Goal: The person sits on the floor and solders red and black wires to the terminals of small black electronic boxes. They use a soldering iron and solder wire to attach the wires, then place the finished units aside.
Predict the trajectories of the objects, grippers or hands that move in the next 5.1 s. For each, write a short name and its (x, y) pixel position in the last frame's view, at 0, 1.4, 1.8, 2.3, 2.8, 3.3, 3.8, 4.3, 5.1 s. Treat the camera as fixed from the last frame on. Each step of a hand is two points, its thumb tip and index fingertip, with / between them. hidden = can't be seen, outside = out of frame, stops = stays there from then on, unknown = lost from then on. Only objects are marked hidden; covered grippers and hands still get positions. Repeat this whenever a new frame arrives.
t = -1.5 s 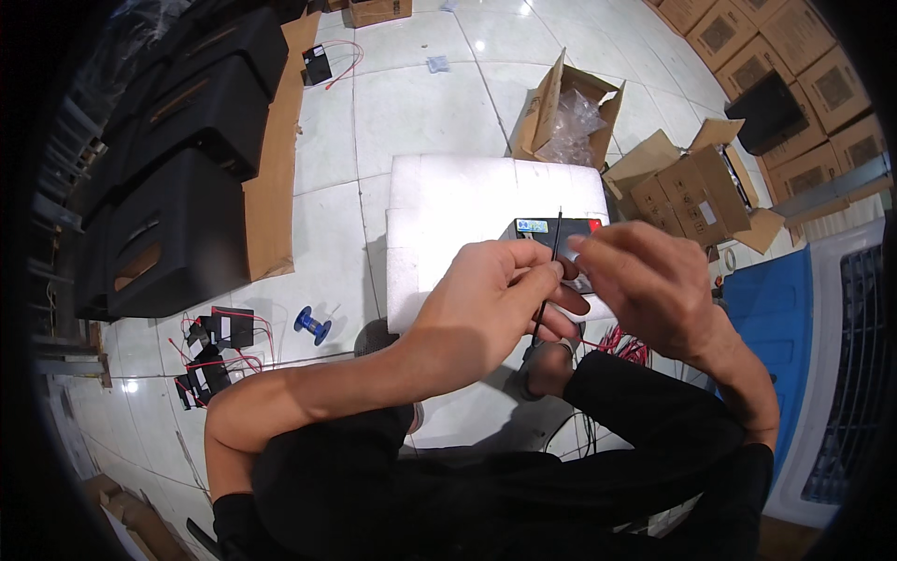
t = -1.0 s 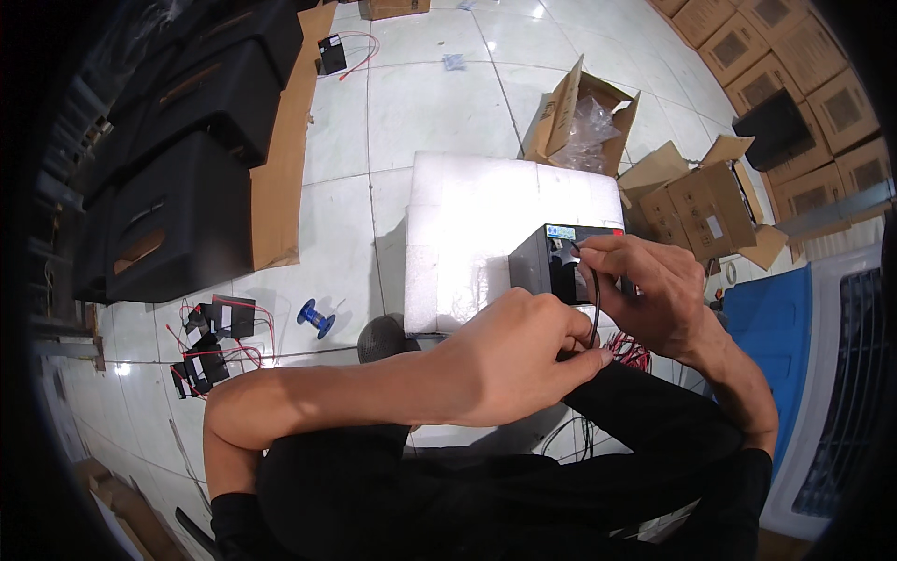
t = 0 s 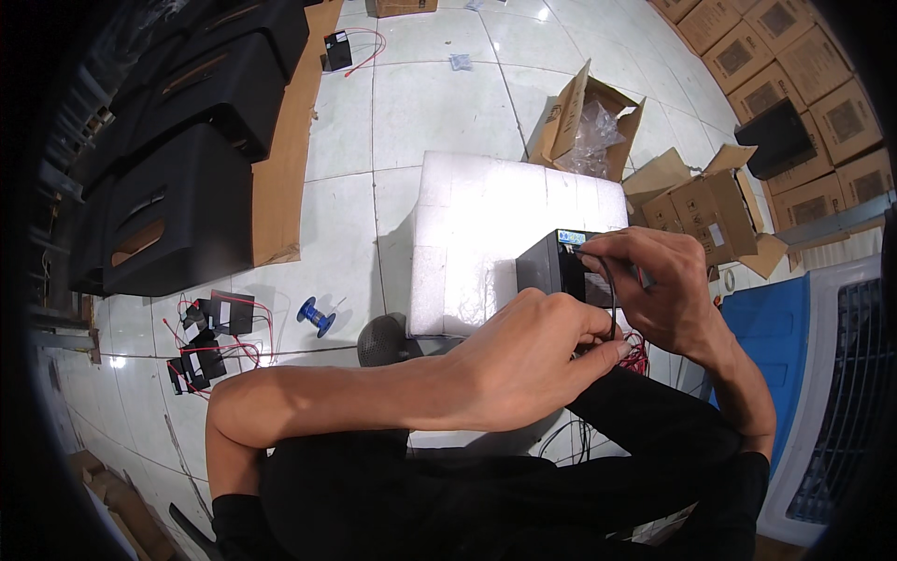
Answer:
black lead wire: (614, 309) (589, 333) (574, 325) (577, 347) stops
blue solder wire spool: (315, 317) (315, 317) (315, 317) (315, 317) (315, 317) (313, 319) (232, 179) (464, 64) (552, 164)
teal-handled soldering iron: hidden hidden hidden hidden hidden hidden (665, 309) (655, 307) (749, 355)
left hand: (611, 350)/(596, 359) (596, 377)/(556, 376) (591, 388)/(546, 381) (482, 250)/(490, 255) (308, 253)/(317, 256) (323, 320)/(320, 330) (221, 174)/(232, 172) (410, 77)/(408, 62) (536, 205)/(537, 174)
right hand: (603, 262)/(594, 252) (592, 286)/(588, 274) (596, 320)/(577, 279) (665, 235)/(634, 194) (704, 211)/(696, 186) (698, 308)/(696, 299) (661, 350)/(663, 347) (643, 317)/(642, 318) (754, 362)/(754, 352)

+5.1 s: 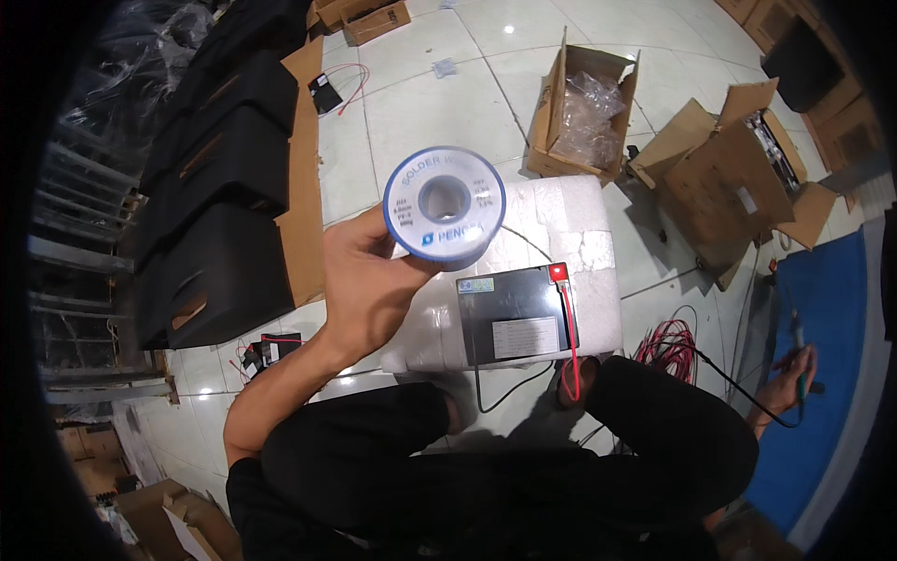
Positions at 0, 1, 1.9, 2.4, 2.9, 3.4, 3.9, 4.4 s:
blue solder wire spool: (444, 208) (472, 231) (474, 242) (480, 251) (486, 265) (488, 269) (319, 203) (483, 272)
teal-handled soldering iron: (799, 341) (684, 283) (675, 286) (675, 288) (675, 290) (674, 290) (675, 289) (675, 282)
left hand: (451, 249)/(448, 215) (471, 270)/(469, 226) (469, 281)/(474, 236) (472, 287)/(478, 240) (476, 291)/(482, 241) (479, 296)/(484, 243) (360, 235)/(333, 193) (476, 301)/(481, 244)
right hand: (804, 351)/(805, 336) (719, 268)/(696, 272) (706, 285)/(691, 271) (707, 295)/(694, 275) (706, 300)/(695, 278) (706, 300)/(696, 278) (704, 310)/(695, 283) (706, 302)/(696, 274)

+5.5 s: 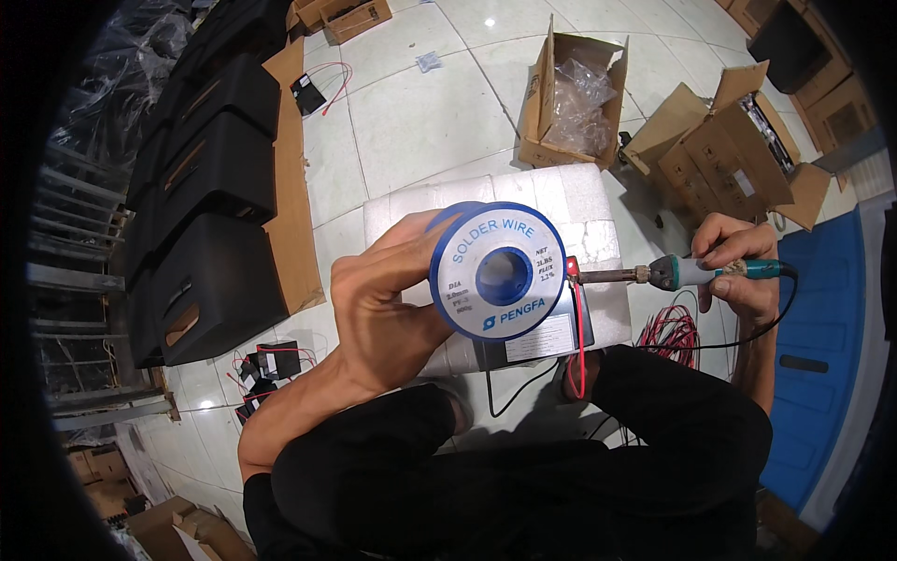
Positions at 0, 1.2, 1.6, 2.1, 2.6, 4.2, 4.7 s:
blue solder wire spool: (496, 269) (456, 247) (454, 247) (452, 251) (447, 248) (393, 284) (399, 291)
teal-handled soldering iron: (680, 272) (681, 269) (681, 272) (681, 276) (681, 269) (624, 289) (620, 289)
left hand: (486, 296)/(490, 235) (459, 283)/(442, 229) (456, 280)/(441, 227) (457, 281)/(443, 232) (451, 274)/(434, 230) (400, 306)/(376, 260) (405, 313)/(382, 267)
right hand: (715, 292)/(703, 261) (717, 292)/(705, 261) (716, 296)/(704, 266) (715, 311)/(709, 278) (718, 304)/(714, 268) (667, 317)/(653, 280) (657, 320)/(644, 283)

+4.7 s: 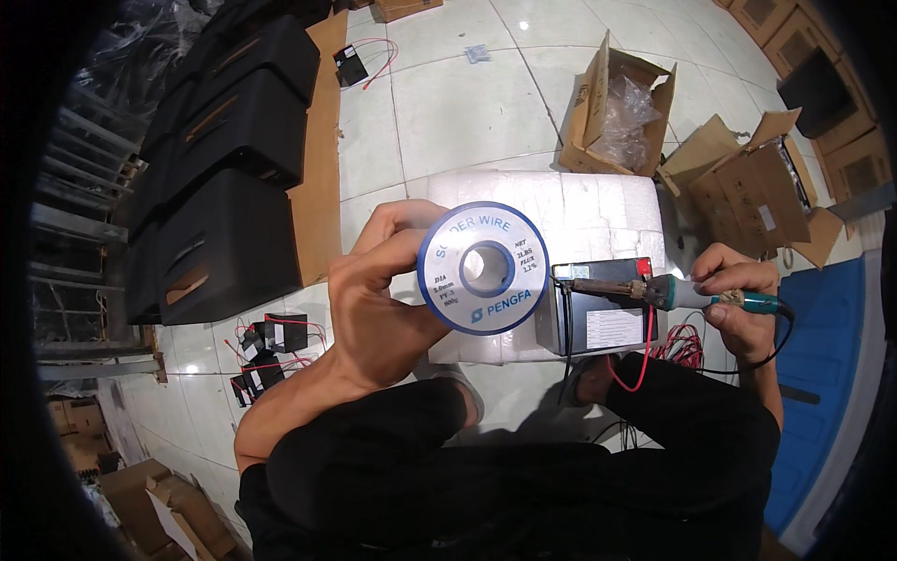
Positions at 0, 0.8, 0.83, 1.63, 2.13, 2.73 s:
blue solder wire spool: (482, 268) (484, 288) (484, 289) (474, 275) (488, 284) (465, 265)
right hand: (706, 323)/(697, 290) (700, 343)/(696, 310) stops

